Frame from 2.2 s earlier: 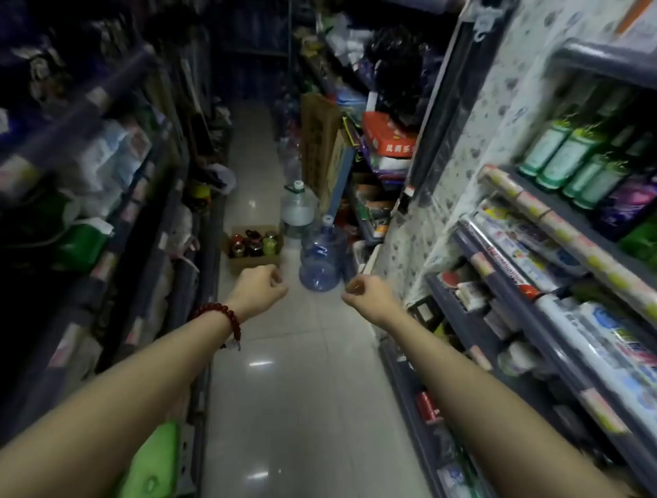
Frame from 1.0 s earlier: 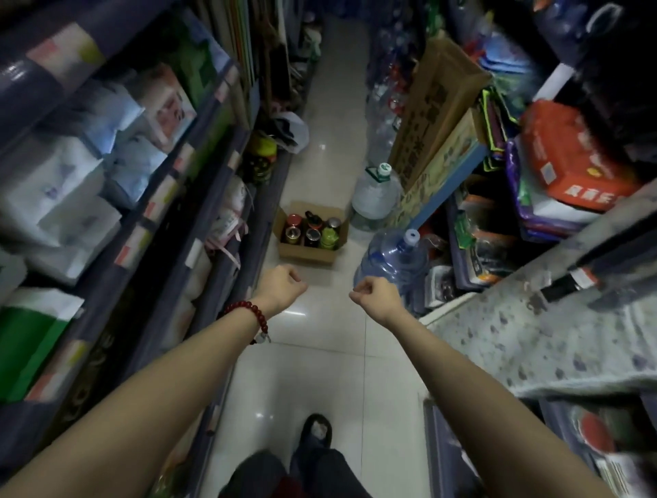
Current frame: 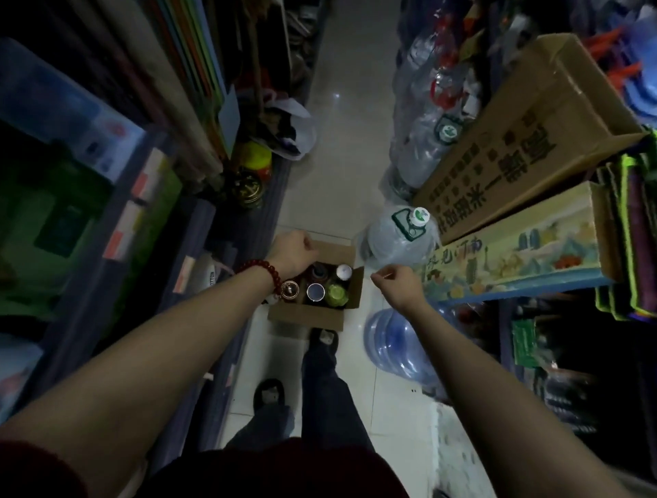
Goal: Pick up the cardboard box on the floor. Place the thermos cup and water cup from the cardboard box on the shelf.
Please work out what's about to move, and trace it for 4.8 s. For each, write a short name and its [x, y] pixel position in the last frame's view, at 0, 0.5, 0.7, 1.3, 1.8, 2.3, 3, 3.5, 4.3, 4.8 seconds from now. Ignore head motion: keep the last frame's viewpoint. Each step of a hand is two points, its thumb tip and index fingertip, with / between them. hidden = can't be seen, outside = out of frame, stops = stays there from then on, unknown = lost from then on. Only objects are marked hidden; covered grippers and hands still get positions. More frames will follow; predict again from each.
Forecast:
open cardboard box: [314, 285] [314, 285] [314, 285] [314, 287] [315, 286] [315, 286] [328, 245] [364, 220] [445, 357] [471, 478]
red thermos with black label: [292, 270] [292, 270] [292, 270] [292, 270] [294, 270] [298, 270] [305, 214] [345, 167] [475, 308] [551, 464]
green sport bottle: [337, 295] [337, 295] [337, 295] [337, 295] [338, 293] [337, 288] [359, 252] [402, 234] [476, 418] outside
gold thermos: [289, 291] [289, 291] [289, 291] [289, 291] [291, 290] [289, 289] [293, 238] [323, 192] [431, 313] [497, 424]
black thermos: [315, 293] [315, 293] [315, 293] [315, 293] [315, 293] [316, 291] [328, 249] [363, 217] [452, 369] [478, 490]
clear bottle with black loop lid: [319, 272] [319, 272] [319, 272] [319, 272] [319, 271] [321, 269] [341, 221] [390, 187] [506, 363] outside
clear cup with silver lid: [344, 273] [344, 273] [344, 273] [344, 273] [344, 272] [344, 272] [375, 230] [428, 211] [529, 420] outside
left hand: [317, 252]/[312, 251] [296, 229]/[291, 228] [296, 241]/[287, 234] [284, 268]/[268, 257] [279, 265]/[279, 268] [277, 263]/[277, 266] [282, 203]/[282, 205] [322, 148]/[321, 149] [465, 269]/[450, 274] [572, 420]/[552, 411]
right hand: [372, 275]/[374, 282] [355, 244]/[364, 246] [349, 255]/[358, 256] [348, 280]/[367, 276] [353, 282]/[356, 280] [356, 277]/[355, 286] [392, 239]/[390, 253] [457, 226]/[450, 241] [552, 468]/[529, 477] outside

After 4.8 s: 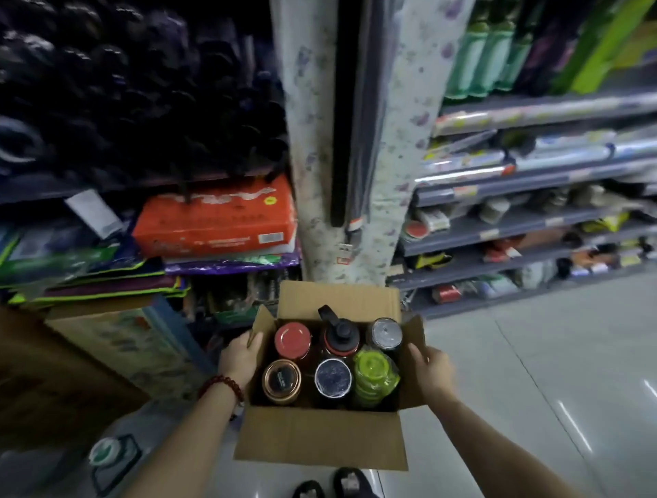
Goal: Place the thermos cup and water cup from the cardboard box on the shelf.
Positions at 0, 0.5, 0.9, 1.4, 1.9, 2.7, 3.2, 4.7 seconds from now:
open cardboard box: [332, 373] [452, 388] [556, 400] [646, 368] outside [628, 261] [575, 271] [472, 434]
red thermos with black label: [294, 342] [433, 338] [551, 352] [638, 320] outside [612, 237] [568, 264] [486, 472]
green sport bottle: [374, 376] [498, 424] [617, 449] outside outside outside [594, 251] [463, 403]
gold thermos: [282, 381] [404, 363] [510, 366] [596, 333] [647, 291] [617, 262] [594, 284] [509, 465]
black thermos: [333, 379] [451, 396] [560, 410] [647, 373] outside [639, 263] [591, 268] [483, 429]
clear bottle with black loop lid: [341, 338] [481, 365] [606, 387] outside outside [636, 235] [567, 246] [459, 433]
clear cup with silver lid: [385, 335] [533, 395] outside outside outside outside [570, 230] [440, 402]
left hand: [260, 333]/[261, 338] [406, 311]/[399, 314] [522, 315]/[509, 318] [610, 289]/[592, 293] [653, 251]/[634, 258] [583, 237]/[573, 249] [556, 278]/[541, 282] outside
right hand: [412, 347]/[415, 366] [564, 422]/[552, 444] outside outside outside outside [591, 222]/[593, 230] [437, 382]/[442, 380]

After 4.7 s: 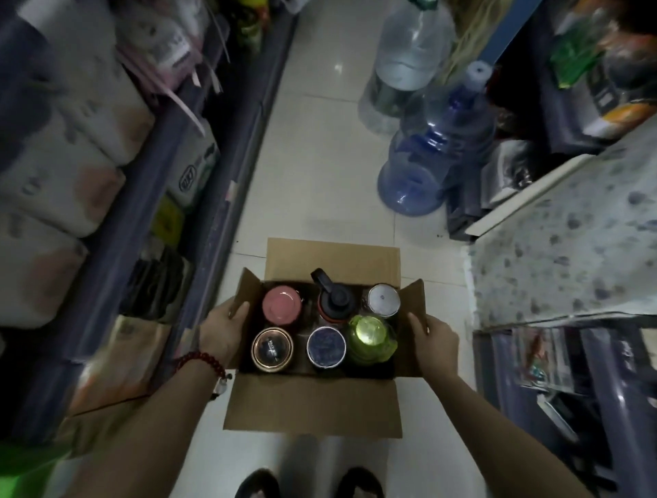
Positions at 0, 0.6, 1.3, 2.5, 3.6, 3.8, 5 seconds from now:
red thermos with black label: [281, 306] [301, 309] [300, 310] [304, 307] hidden hidden hidden
gold thermos: [272, 349] [294, 341] [298, 346] [298, 346] [298, 346] hidden hidden
left hand: [247, 303]/[246, 300] [273, 305]/[273, 304] [283, 295]/[268, 283] [316, 318]/[301, 285] unknown
right hand: [412, 313]/[411, 331] [399, 318]/[400, 334] [396, 322]/[415, 312] [355, 339]/[372, 325] unknown

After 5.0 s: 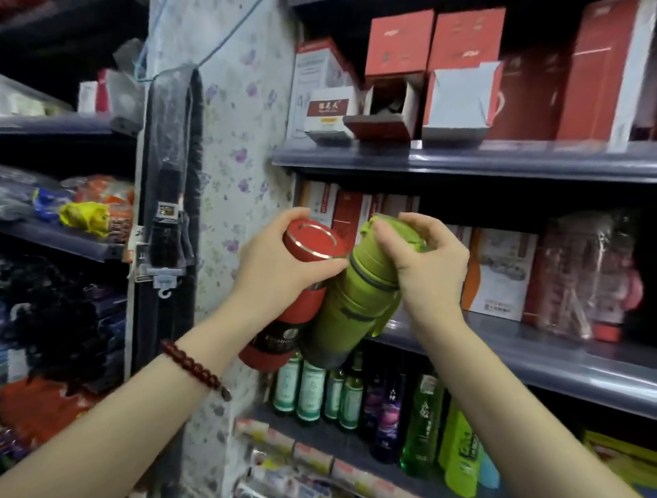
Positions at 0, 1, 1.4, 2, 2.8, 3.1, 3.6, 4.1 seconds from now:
red thermos with black label: [291, 298] [431, 244] [402, 250] [376, 253] [346, 246] [347, 247] [346, 254] [346, 254]
green sport bottle: [358, 293] [482, 256] [458, 252] [425, 251] [390, 245] [395, 245] [396, 249] hidden
left hand: [348, 266]/[316, 211] [480, 229]/[457, 182] [441, 210]/[407, 187] [401, 210]/[377, 201] [366, 224]/[342, 206] [339, 269]/[325, 246] [287, 373]/[288, 363] outside
right hand: [375, 222]/[393, 215] [524, 192]/[530, 196] [460, 195]/[469, 193] [411, 201]/[432, 199] [379, 214]/[413, 215] [380, 270]/[401, 262] [289, 354]/[296, 337] outside

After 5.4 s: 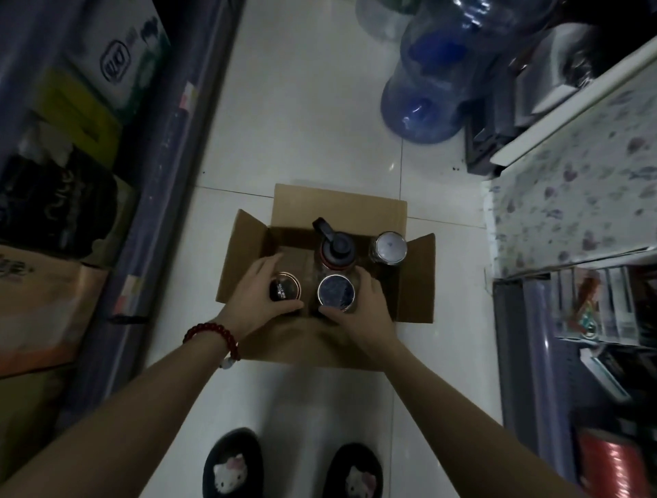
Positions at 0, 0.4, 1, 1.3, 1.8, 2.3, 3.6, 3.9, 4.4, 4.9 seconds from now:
gold thermos: [285, 290] [286, 288] [282, 253] hidden hidden hidden hidden hidden hidden hidden
black thermos: [336, 293] [334, 292] [373, 266] outside hidden hidden hidden hidden hidden hidden
left hand: [302, 305]/[280, 253] [304, 310]/[290, 255] [305, 290]/[278, 226] [439, 124]/outside unknown
right hand: [318, 310]/[351, 269] [311, 305]/[341, 274] [334, 286]/[383, 249] [514, 106]/[637, 23] unknown

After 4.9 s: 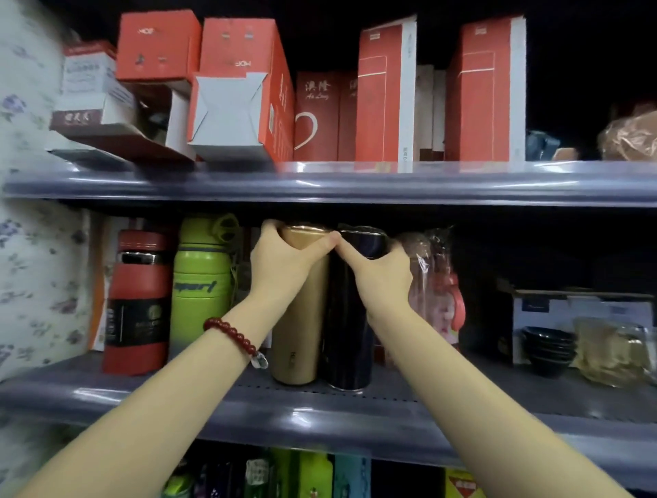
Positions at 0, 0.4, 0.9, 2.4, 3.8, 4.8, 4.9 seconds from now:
left hand: [335, 232]/[291, 219] [324, 272]/[282, 240] [313, 337]/[270, 283] unknown
right hand: [335, 233]/[370, 235] [321, 281]/[360, 248] [321, 329]/[367, 288] unknown

